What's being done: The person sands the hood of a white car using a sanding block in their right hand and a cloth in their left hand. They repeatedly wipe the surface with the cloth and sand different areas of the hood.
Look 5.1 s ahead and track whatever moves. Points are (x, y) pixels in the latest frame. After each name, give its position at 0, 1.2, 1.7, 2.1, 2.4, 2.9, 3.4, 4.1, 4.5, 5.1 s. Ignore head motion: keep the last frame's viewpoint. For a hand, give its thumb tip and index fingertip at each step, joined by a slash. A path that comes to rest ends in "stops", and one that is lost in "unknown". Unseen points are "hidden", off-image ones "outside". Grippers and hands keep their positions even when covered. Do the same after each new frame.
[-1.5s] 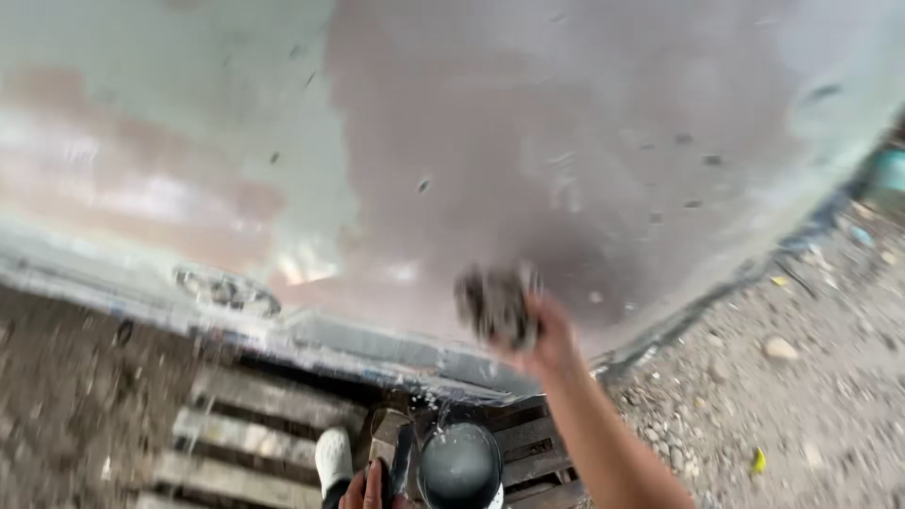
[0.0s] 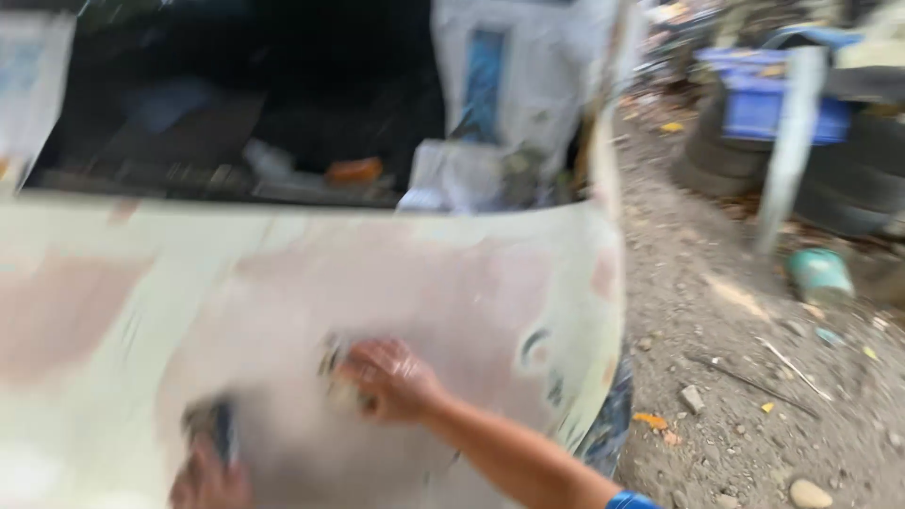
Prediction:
crumpled grey cloth: (346, 373) (350, 337) (354, 331) (357, 335) (405, 325) (409, 317) (415, 304) (411, 297) (410, 304) (411, 316)
dark sanding block: (212, 436) (229, 394) (289, 400) (204, 399) (270, 429) (252, 460) (232, 468) (373, 463) (375, 456) (330, 447)
left hand: (228, 458)/(199, 437) (258, 416)/(216, 397) (317, 430)/(280, 409) (255, 411)/(209, 400) (298, 448)/(255, 438) (280, 466)/(234, 463) (265, 461)/(214, 462) (393, 485)/(349, 465) (402, 478)/(364, 458) (346, 486)/(318, 453)
right hand: (364, 411)/(340, 371) (368, 363)/(349, 326) (371, 355)/(353, 322) (379, 357)/(365, 331) (424, 340)/(414, 320) (427, 339)/(412, 315) (435, 325)/(419, 299) (431, 325)/(416, 298) (429, 329)/(414, 301) (430, 344)/(412, 312)

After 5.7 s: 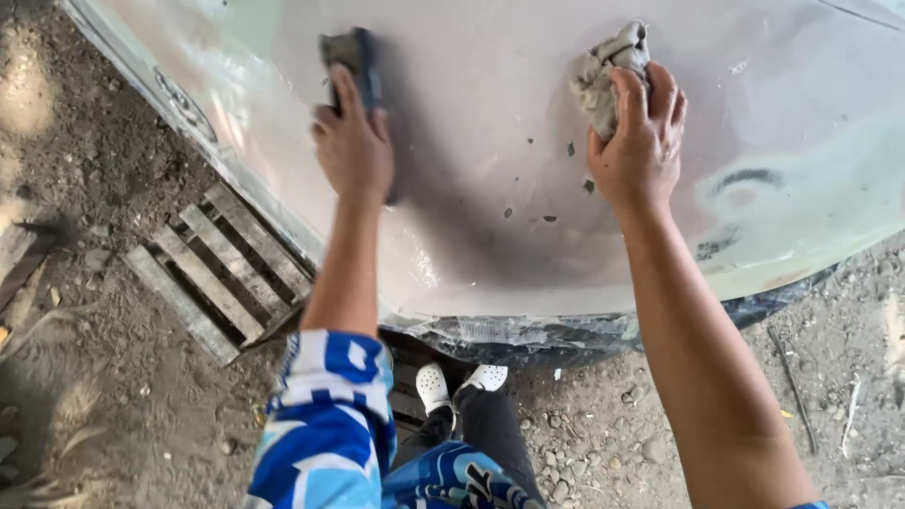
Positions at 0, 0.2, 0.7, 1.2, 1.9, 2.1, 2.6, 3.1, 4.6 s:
crumpled grey cloth: (609, 78) (615, 69) (612, 65) (611, 71) (615, 65) (625, 65) (620, 54) (634, 71) (650, 74)
dark sanding block: (353, 85) (469, 200) (439, 184) (436, 117) (476, 129) (375, 112) (349, 132) (326, 157) (431, 184)
left hand: (375, 111)/(338, 70) (452, 227)/(448, 179) (426, 230)/(423, 183) (441, 163)/(423, 111) (477, 181)/(467, 133) (394, 150)/(361, 109) (336, 163)/(337, 134) (348, 167)/(305, 150) (417, 233)/(429, 187)
right hand: (604, 131)/(621, 77) (602, 129)/(620, 74) (600, 126)/(617, 70) (596, 127)/(618, 72) (607, 117)/(623, 59) (611, 118)/(630, 62) (615, 110)/(629, 54) (623, 125)/(644, 64) (649, 126)/(655, 86)

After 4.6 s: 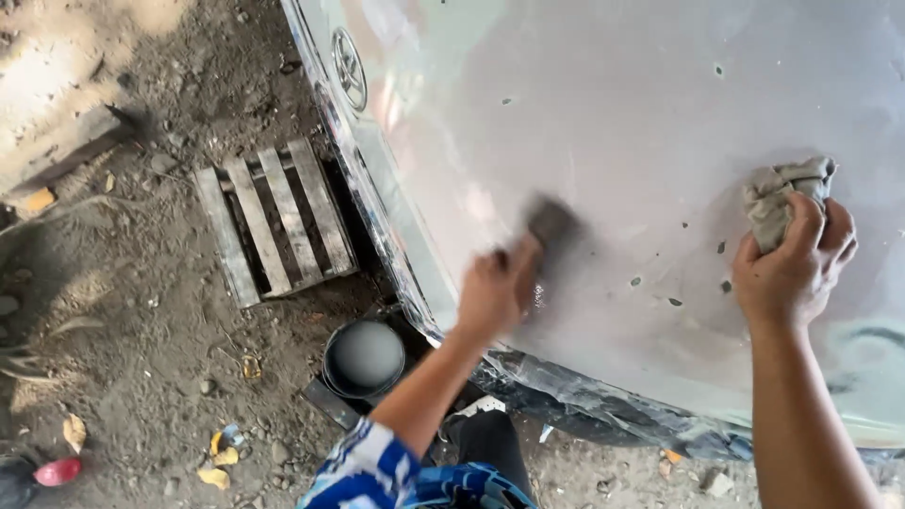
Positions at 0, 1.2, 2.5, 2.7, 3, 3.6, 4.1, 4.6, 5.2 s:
crumpled grey cloth: (783, 201) (778, 196) (768, 193) (764, 200) (772, 199) (758, 200) (760, 194) stops
dark sanding block: (539, 238) (449, 113) (555, 218) (458, 160) (544, 197) (441, 164) (442, 176) (486, 165) (587, 256)
left hand: (507, 278)/(539, 240) (478, 133)/(445, 93) (544, 256)/(540, 212) (470, 166)/(432, 141) (548, 226)/(531, 186) (472, 176)/(439, 145) (462, 198)/(425, 172) (498, 196)/(471, 156) (563, 280)/(570, 233)
right hand: (765, 245)/(789, 213) (741, 240)/(786, 197) (724, 238)/(769, 190) (726, 242)/(770, 198) (726, 242)/(770, 196) (723, 241)/(761, 195) (719, 238)/(759, 200) (718, 235)/(760, 195) (718, 238)/(757, 192)

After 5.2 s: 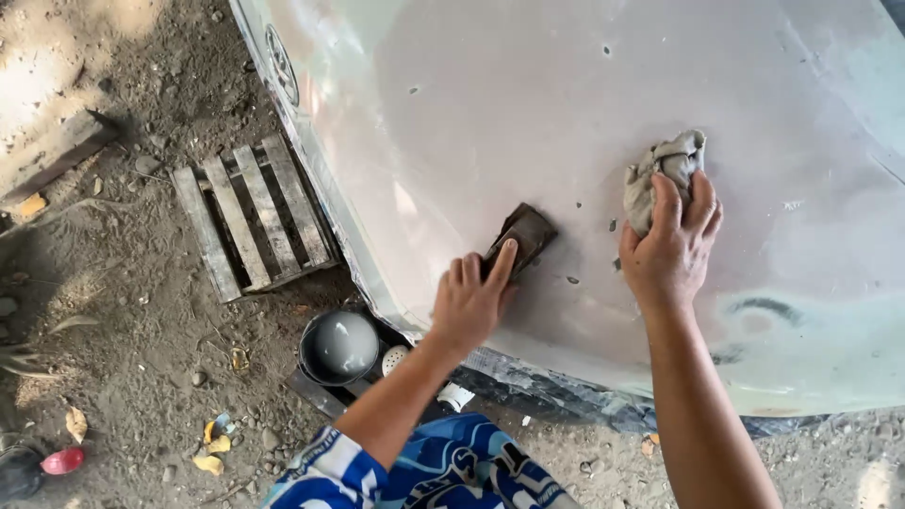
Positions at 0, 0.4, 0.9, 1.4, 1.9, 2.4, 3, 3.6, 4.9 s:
crumpled grey cloth: (662, 177) (650, 183) (658, 171) (654, 171) (648, 182) (646, 175) (643, 171) stops
dark sanding block: (516, 245) (512, 221) (485, 227) (498, 235) (508, 225) (515, 186) (448, 92) (485, 205) (485, 142)
left hand: (495, 269)/(498, 222) (492, 265)/(501, 215) (482, 265)/(478, 218) (495, 268)/(492, 219) (501, 264)/(503, 214) (508, 230)/(509, 178) (465, 127)/(447, 76) (462, 251)/(475, 197) (489, 179)/(472, 128)
right hand: (631, 225)/(658, 178) (620, 226)/(649, 179) (623, 221)/(652, 173) (621, 222)/(648, 172) (620, 228)/(646, 181) (615, 221)/(642, 172) (615, 218)/(639, 175) stops

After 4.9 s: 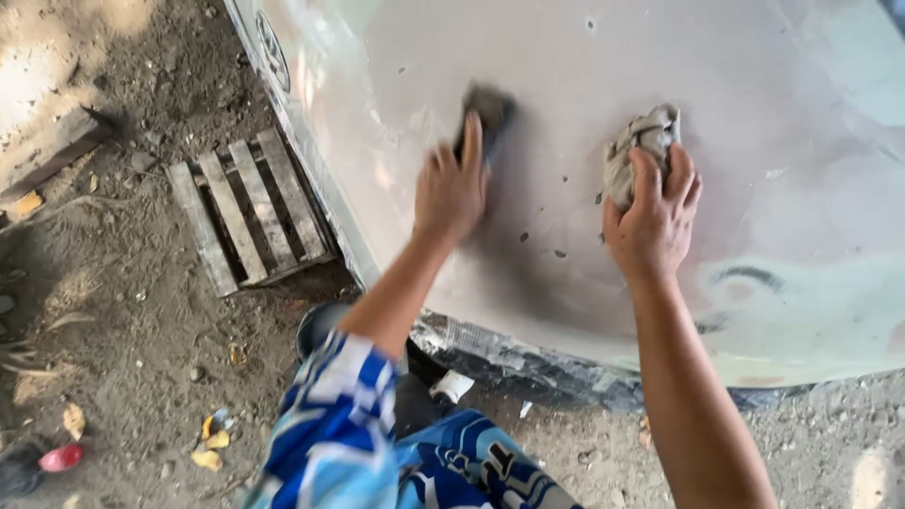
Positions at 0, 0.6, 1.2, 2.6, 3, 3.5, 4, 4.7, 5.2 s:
crumpled grey cloth: (639, 153) (643, 148) (653, 151) (647, 148) (645, 152) (644, 155) (652, 157) (659, 153) (651, 150)
dark sanding block: (482, 130) (538, 211) (545, 116) (463, 99) (465, 149) (449, 102) (491, 93) (546, 202) (544, 187)
left hand: (487, 168)/(469, 116) (508, 255)/(534, 207) (535, 154)/(537, 92) (472, 129)/(453, 74) (468, 181)/(451, 132) (455, 124)/(430, 75) (492, 116)/(476, 60) (499, 233)/(526, 182) (535, 228)/(547, 176)
right hand: (615, 198)/(637, 155) (615, 204)/(638, 153) (641, 193)/(665, 149) (619, 201)/(642, 153) (622, 199)/(644, 152) (621, 204)/(641, 159) (644, 202)/(655, 158) (645, 193)/(661, 155) (644, 190)/(657, 149)

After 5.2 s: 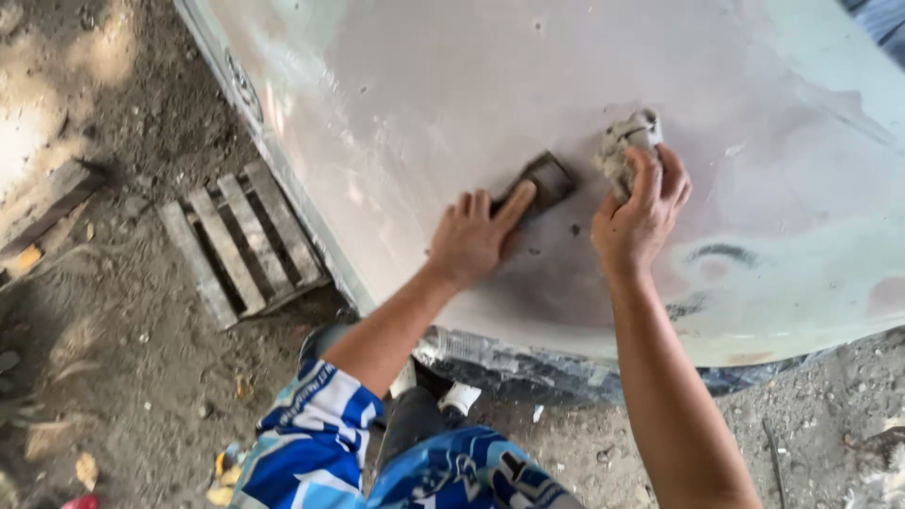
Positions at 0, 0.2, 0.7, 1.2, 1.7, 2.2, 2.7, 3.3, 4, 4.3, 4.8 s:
crumpled grey cloth: (626, 151) (626, 151) (623, 159) (619, 161) (597, 171) (582, 136) (741, 165) stops
dark sanding block: (532, 194) (475, 87) (451, 186) (502, 221) (404, 271) (578, 244) (578, 244) (597, 186) (591, 175) (597, 174) (598, 168)
left hand: (524, 234)/(531, 183) (488, 121)/(472, 67) (448, 222)/(444, 172) (479, 259)/(492, 205) (423, 252)/(385, 218) (551, 222)/(541, 202) (440, 185)/(393, 154) (525, 287)/(510, 225) (484, 280)/(480, 214) (477, 292)/(483, 232) (507, 245)/(506, 175)
right hand: (624, 189)/(633, 149) (623, 185)/(629, 149) (616, 196)/(621, 158) (606, 198)/(621, 160) (561, 197)/(599, 172) (582, 131)/(577, 139) (593, 212)/(659, 179) (613, 231)/(640, 171) (600, 217)/(635, 168) (605, 217)/(637, 170) (617, 221)/(650, 174)

